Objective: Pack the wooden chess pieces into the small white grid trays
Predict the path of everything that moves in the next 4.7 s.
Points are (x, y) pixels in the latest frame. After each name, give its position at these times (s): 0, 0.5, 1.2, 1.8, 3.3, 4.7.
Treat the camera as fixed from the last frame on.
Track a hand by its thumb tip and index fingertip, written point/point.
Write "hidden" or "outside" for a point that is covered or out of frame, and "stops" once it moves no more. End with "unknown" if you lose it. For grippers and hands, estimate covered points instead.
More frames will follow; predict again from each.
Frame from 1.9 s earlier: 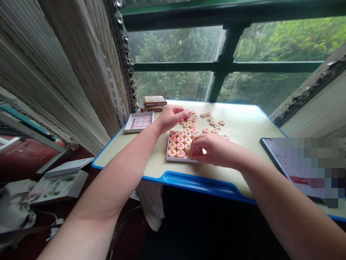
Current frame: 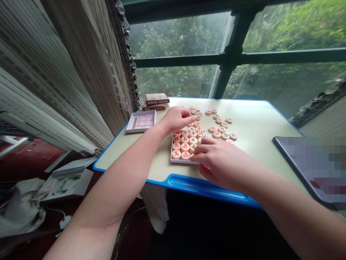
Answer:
left hand: (199, 118)/(190, 124) (198, 119)/(191, 123) (197, 121)/(193, 122) (195, 121)/(193, 124) (204, 128)/(204, 124) (189, 130)/(186, 134)
right hand: (200, 165)/(196, 167) (201, 165)/(196, 168) (199, 164)/(197, 168) (206, 138)/(199, 144) (208, 128)/(203, 124) (201, 153)/(195, 155)

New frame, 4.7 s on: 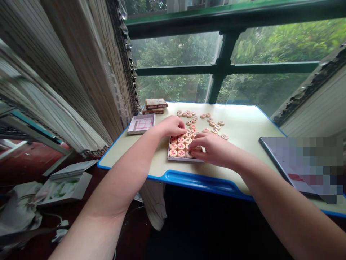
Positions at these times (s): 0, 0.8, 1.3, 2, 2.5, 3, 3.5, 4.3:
white tray filled with chess pieces: (184, 147) (184, 147) (186, 144) (189, 136) (187, 136) (190, 132) stops
left hand: (185, 132)/(182, 135) (182, 128)/(181, 131) (182, 118)/(181, 122) (182, 114)/(182, 110) (171, 113)/(179, 111) (171, 110)/(170, 106) (174, 112)/(171, 111) (172, 106)/(169, 107)
right hand: (195, 151)/(189, 153) (196, 141)/(196, 128) (194, 161)/(188, 127) (194, 151)/(193, 117) (193, 149)/(189, 127) (193, 147)/(192, 121) (192, 149)/(191, 124) (194, 136)/(194, 118)

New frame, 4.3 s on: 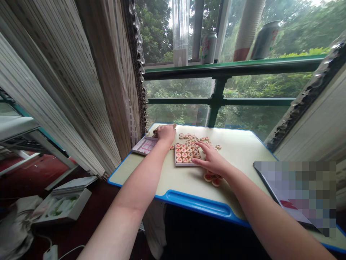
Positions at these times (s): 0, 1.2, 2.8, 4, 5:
white tray filled with chess pieces: (188, 155) (191, 162) (191, 162) (191, 162) hidden
printed box lid with brown sides: (165, 129) (203, 136) (189, 145) (191, 146) (189, 151)
left hand: (174, 130)/(171, 130) (202, 144)/(199, 129) (187, 157)/(180, 134) (179, 141)/(182, 137) (186, 165)/(177, 148)
right hand: (192, 159)/(193, 142) (207, 141)/(208, 137) (197, 151)/(197, 139) (202, 146)/(202, 144) unknown

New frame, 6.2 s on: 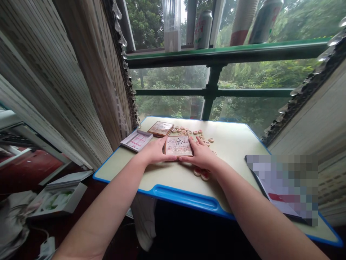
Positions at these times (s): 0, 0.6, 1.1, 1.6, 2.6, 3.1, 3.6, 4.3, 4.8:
printed box lid with brown sides: (178, 146) (179, 145) (176, 150) (175, 152) (179, 143) (192, 136) (224, 125) (227, 129) (230, 129)
left hand: (176, 158)/(169, 136) (177, 158)/(170, 137) (172, 139)/(167, 138) (169, 140)/(167, 143) (174, 143)/(177, 140) (179, 139)/(184, 137) (214, 125)/(216, 125) (224, 124)/(221, 125) unknown
right hand: (179, 158)/(189, 137) (179, 158)/(188, 137) (178, 162)/(185, 141) (176, 163)/(182, 143) (185, 148)/(189, 133) (201, 138)/(199, 134) (238, 126)/(235, 125) (242, 139)/(244, 138) (243, 138)/(244, 136)

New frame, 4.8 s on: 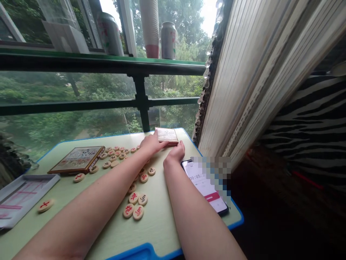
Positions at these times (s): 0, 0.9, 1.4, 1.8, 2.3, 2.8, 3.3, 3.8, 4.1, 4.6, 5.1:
printed box lid with brown sides: (167, 136) (165, 137) (167, 136) (172, 135) (177, 134) stops
white tray with red grid sheet: (23, 199) (23, 199) (23, 199) (23, 199) (23, 199) (23, 199) (23, 199) (23, 199) (23, 199) (19, 194) (56, 184)
right hand: (178, 143)/(181, 140) (173, 142)/(174, 136) (179, 142)/(176, 140) (186, 142)/(175, 143) (185, 142)/(173, 142) (187, 142)/(174, 143) (162, 135)/(160, 138) (124, 162)/(128, 153) (124, 164)/(126, 158) (119, 170)/(123, 167) (120, 170)/(123, 168)

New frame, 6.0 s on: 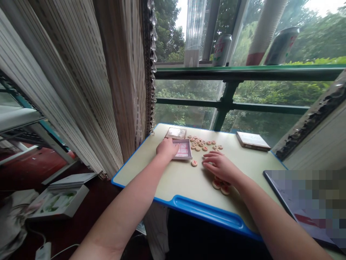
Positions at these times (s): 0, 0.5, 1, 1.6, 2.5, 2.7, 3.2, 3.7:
white tray with red grid sheet: (181, 149) (180, 151) (174, 154) (170, 156) (177, 163) (184, 171) stops
round wooden chess piece with red character: (194, 163) (194, 164) (192, 151) (191, 147) (191, 144) (185, 150) (180, 159) (180, 160)
left hand: (178, 144)/(173, 142) (171, 145)/(173, 142) (170, 146)/(173, 147) (169, 147)/(168, 149) (175, 143)/(172, 148) (180, 147)/(176, 152) (171, 157)/(182, 154) (172, 155)/(180, 153)
right hand: (204, 162)/(202, 164) (196, 170)/(193, 162) (195, 158)/(192, 153) (201, 154)/(193, 153) (192, 144)/(191, 141) (186, 153)/(184, 149) (180, 163)/(180, 160) (180, 163)/(177, 161)

